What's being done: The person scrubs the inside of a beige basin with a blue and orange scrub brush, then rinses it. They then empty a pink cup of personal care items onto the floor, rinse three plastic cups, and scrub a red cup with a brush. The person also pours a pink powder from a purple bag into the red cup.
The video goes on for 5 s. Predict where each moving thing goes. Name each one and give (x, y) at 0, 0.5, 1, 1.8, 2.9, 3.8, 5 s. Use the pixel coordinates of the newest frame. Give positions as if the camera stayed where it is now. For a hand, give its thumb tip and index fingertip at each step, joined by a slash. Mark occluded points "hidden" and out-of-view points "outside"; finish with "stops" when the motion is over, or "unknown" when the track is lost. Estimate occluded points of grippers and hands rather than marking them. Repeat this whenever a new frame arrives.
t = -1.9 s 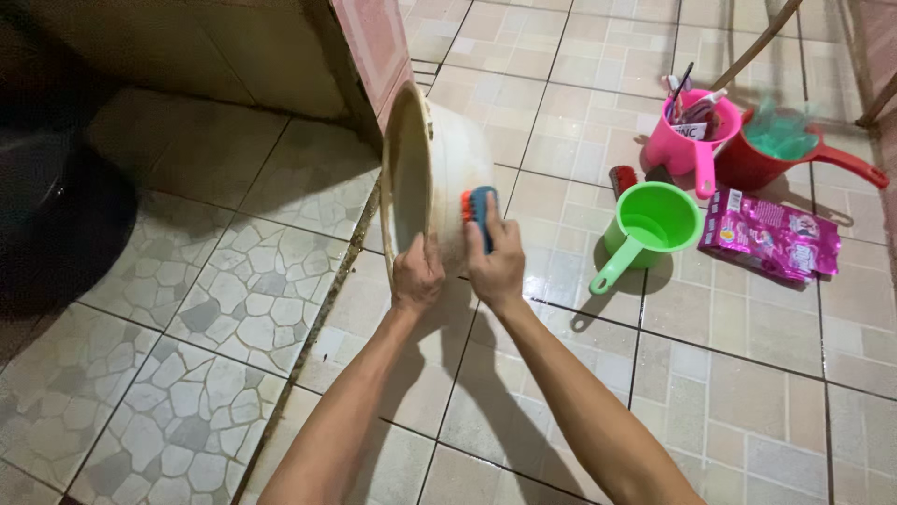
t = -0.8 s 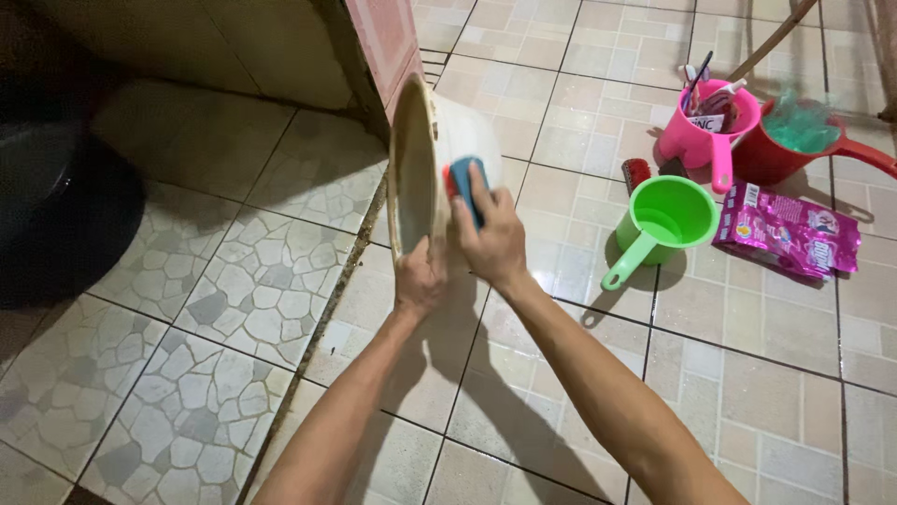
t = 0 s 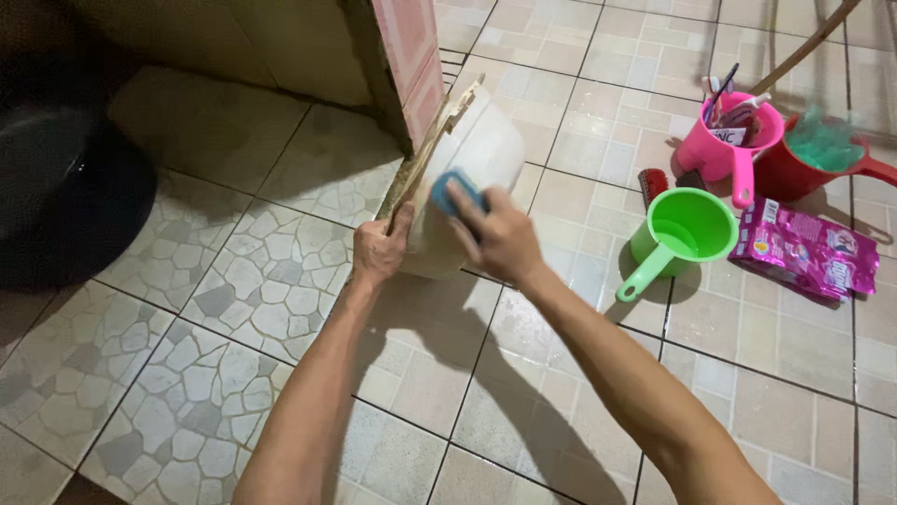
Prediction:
beige plastic basin: (457, 171) (455, 173) (451, 180) (452, 207) (448, 175) (451, 179) (456, 171)
blue and orange scrub brush: (457, 198) (469, 221) (495, 179) (493, 243) (499, 206) (523, 174) (505, 144)
left hand: (412, 208)/(397, 243) (410, 207)/(392, 248) (425, 216)/(407, 240) (471, 147)/(465, 172) (467, 205)/(474, 213) (465, 217)/(472, 225) (439, 195)/(448, 215)
right hand: (454, 224)/(449, 184) (473, 245)/(472, 205) (490, 198)/(503, 157) (489, 264)/(500, 223) (495, 225)/(514, 189) (512, 189)/(536, 157) (495, 167)/(512, 128)

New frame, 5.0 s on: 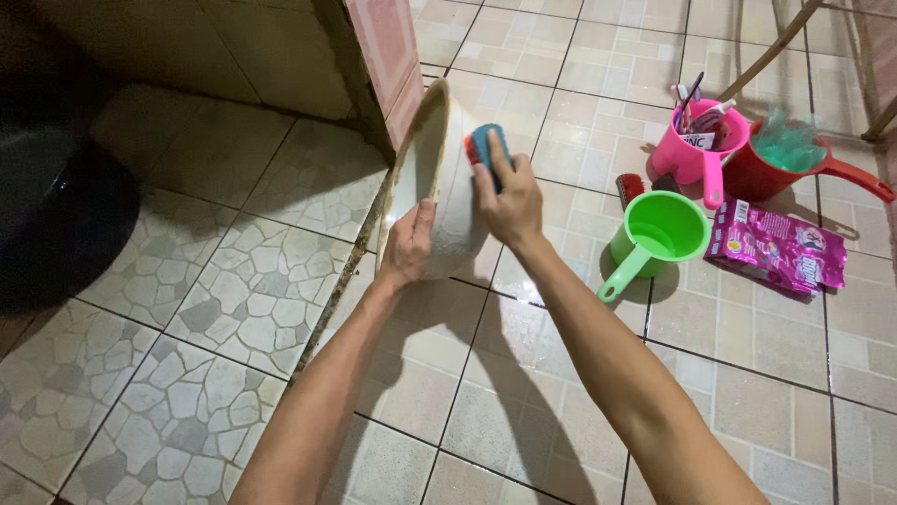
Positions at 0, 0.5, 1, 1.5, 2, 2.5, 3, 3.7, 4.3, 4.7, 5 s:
beige plastic basin: (440, 180) (440, 173) (445, 163) (434, 164) (437, 170) (434, 170) (424, 187) (412, 181) (407, 202) (434, 185) (437, 178)
blue and orange scrub brush: (486, 153) (468, 155) (450, 209) (430, 245) (452, 217) (458, 172) (470, 160) (446, 242) (465, 243) (483, 179) (499, 205)
left hand: (424, 203)/(435, 223) (411, 193)/(423, 218) (407, 186)/(418, 216) (393, 183)/(415, 191) (397, 183)/(414, 203) (398, 184)/(412, 218) (404, 224)/(415, 247) (415, 173)/(422, 203) (430, 163)/(435, 188) (458, 203)/(463, 232) (438, 205)/(442, 238)
right hand: (478, 175)/(493, 137) (458, 177)/(470, 137) (442, 231)/(446, 194) (428, 266)/(420, 236) (448, 245)/(450, 207) (450, 197)/(458, 155) (460, 177)/(475, 138) (447, 259)/(455, 220) (461, 260)/(473, 221) (478, 197)/(498, 160) (487, 223)/(507, 188)

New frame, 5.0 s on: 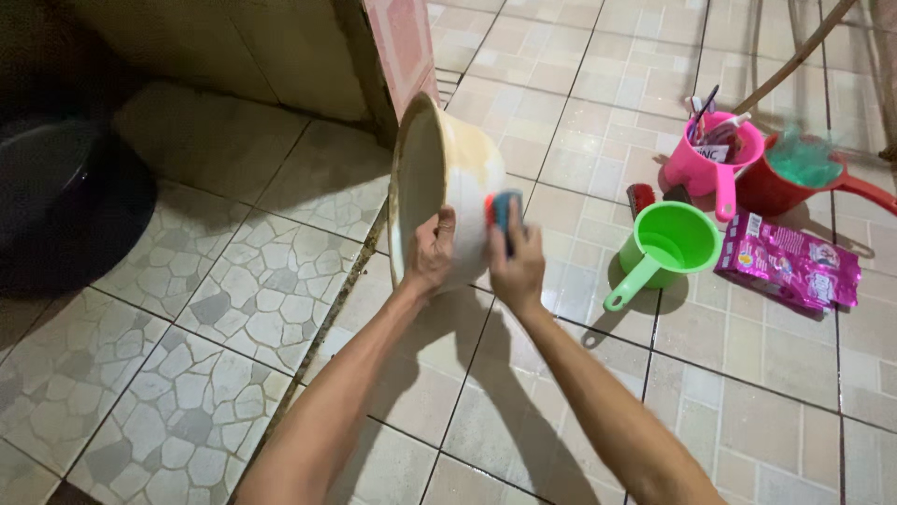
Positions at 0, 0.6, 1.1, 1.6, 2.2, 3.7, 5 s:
beige plastic basin: (446, 189) (450, 199) (452, 194) (442, 197) (441, 200) (439, 207) (454, 194)
blue and orange scrub brush: (505, 217) (507, 192) (456, 229) (425, 249) (472, 220) (495, 173) (505, 244)
left hand: (445, 215)/(448, 247) (425, 226)/(419, 263) (406, 219)/(402, 266) (388, 220)/(396, 259) (395, 216)/(382, 258) (404, 230)/(392, 269) (467, 218)/(478, 227)
right hand: (492, 235)/(513, 202) (495, 204)/(515, 172) (450, 251)/(450, 212) (432, 276)/(413, 245) (475, 244)/(475, 205) (488, 190)/(504, 154) (496, 251)/(520, 219)

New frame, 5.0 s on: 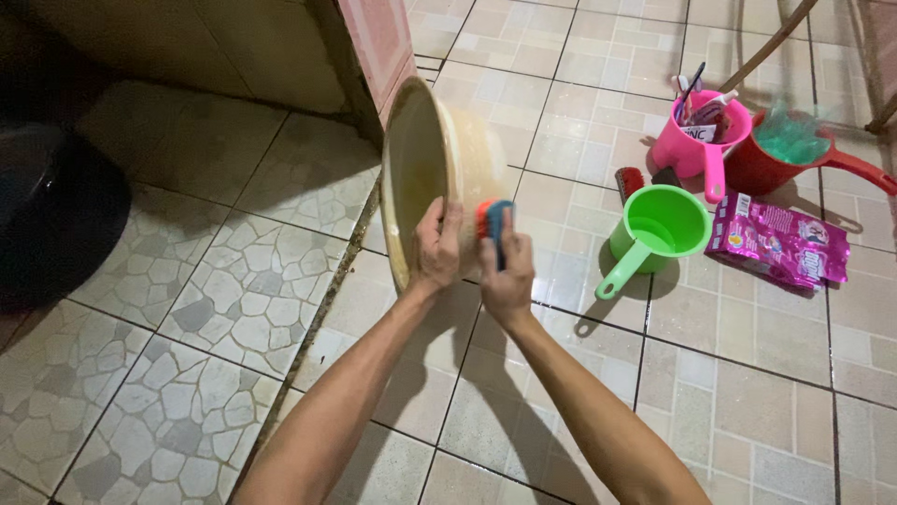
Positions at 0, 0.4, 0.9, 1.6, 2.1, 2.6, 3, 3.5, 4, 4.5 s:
blue and orange scrub brush: (495, 229) (475, 216) (482, 184) (432, 239) (444, 195) (457, 158) (470, 166) (472, 220) (469, 228) (452, 199)
left hand: (453, 204)/(465, 212) (445, 200)/(459, 214) (455, 212)/(463, 225) (384, 198)/(381, 228) (393, 203)/(388, 237) (401, 184)/(402, 216) (405, 190)/(406, 222) (404, 194)/(399, 231) (424, 230)/(426, 251) (419, 243)/(426, 258)
right hand: (485, 237)/(509, 202) (466, 236)/(485, 199) (476, 204)/(496, 166) (434, 264)/(423, 232) (439, 228)/(432, 183) (452, 193)/(455, 146) (463, 193)/(466, 154) (467, 241)/(476, 203) (457, 244)/(478, 205) (443, 219)/(459, 179)

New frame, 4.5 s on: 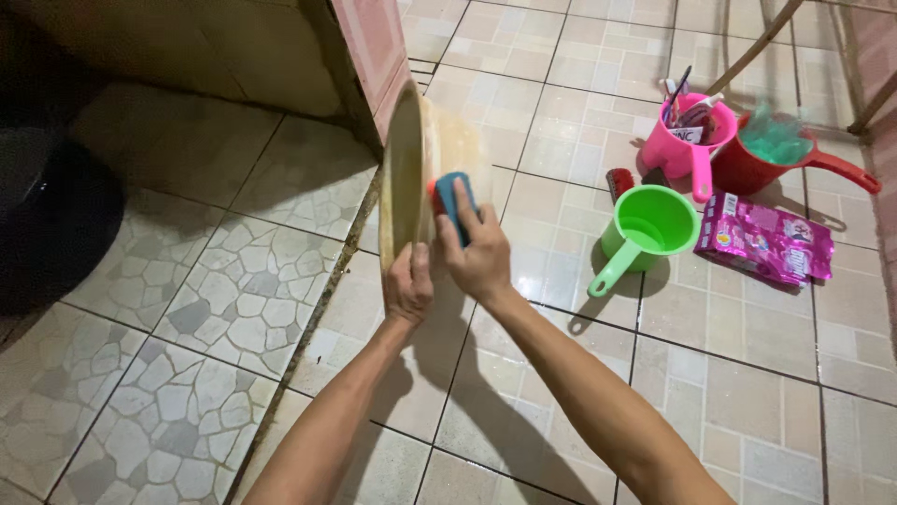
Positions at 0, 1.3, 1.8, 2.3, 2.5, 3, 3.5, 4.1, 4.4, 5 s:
beige plastic basin: (432, 182) (424, 176) (421, 180) (440, 180) (447, 189) (442, 196) (442, 193) (443, 200) (442, 207) (430, 211)
blue and orange scrub brush: (451, 202) (467, 239) (467, 243) (461, 231) (481, 186) (449, 211) (436, 228) (452, 245) (445, 257) (432, 227)
left hand: (418, 245)/(425, 260) (430, 199)/(439, 218) (434, 209)/(441, 223) (423, 206)/(427, 214) (422, 216)/(416, 237) (399, 204)/(382, 242) (399, 205)/(382, 247) (404, 259)/(389, 257) (438, 173)/(434, 199) (376, 187)/(370, 214)
right hand: (442, 222)/(458, 182) (458, 257)/(477, 218) (461, 258)/(481, 220) (456, 253)/(465, 212) (474, 212)/(485, 170) (444, 238)/(447, 193) (433, 256)/(430, 212) (447, 274)/(449, 227) (442, 285)/(437, 241) (432, 259)/(428, 220)

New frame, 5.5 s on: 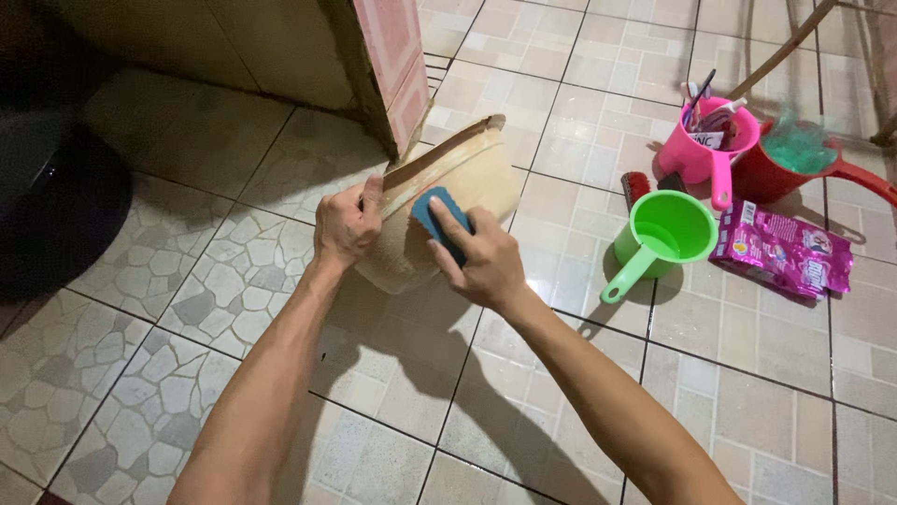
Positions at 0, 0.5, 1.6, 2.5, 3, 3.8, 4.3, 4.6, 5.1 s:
beige plastic basin: (435, 203) (393, 214) (412, 219) (444, 234) (467, 188) (480, 154) stops
blue and orange scrub brush: (440, 219) (461, 209) (461, 219) (568, 227) (579, 242) (685, 238) (716, 284) (650, 281) (580, 284)
green plastic dipper cup: (670, 231) (670, 231) (670, 231) (670, 231) (670, 231) (670, 231) (676, 238) (636, 226) (583, 232)
left hand: (378, 178)/(372, 206) (446, 149)/(414, 141) (359, 177)/(343, 206) (456, 227)/(442, 234) (466, 279)/(473, 266) (588, 236)/(570, 217) (620, 266)/(609, 290) (582, 260)/(571, 280) (534, 270)/(523, 288)
right hand: (437, 248)/(438, 205) (456, 233)/(467, 189) (462, 248)/(470, 207) (587, 218)/(562, 214) (601, 233)/(572, 223) (694, 230)/(675, 225) (720, 276)/(718, 276) (653, 277)/(659, 277) (578, 280)/(593, 279)

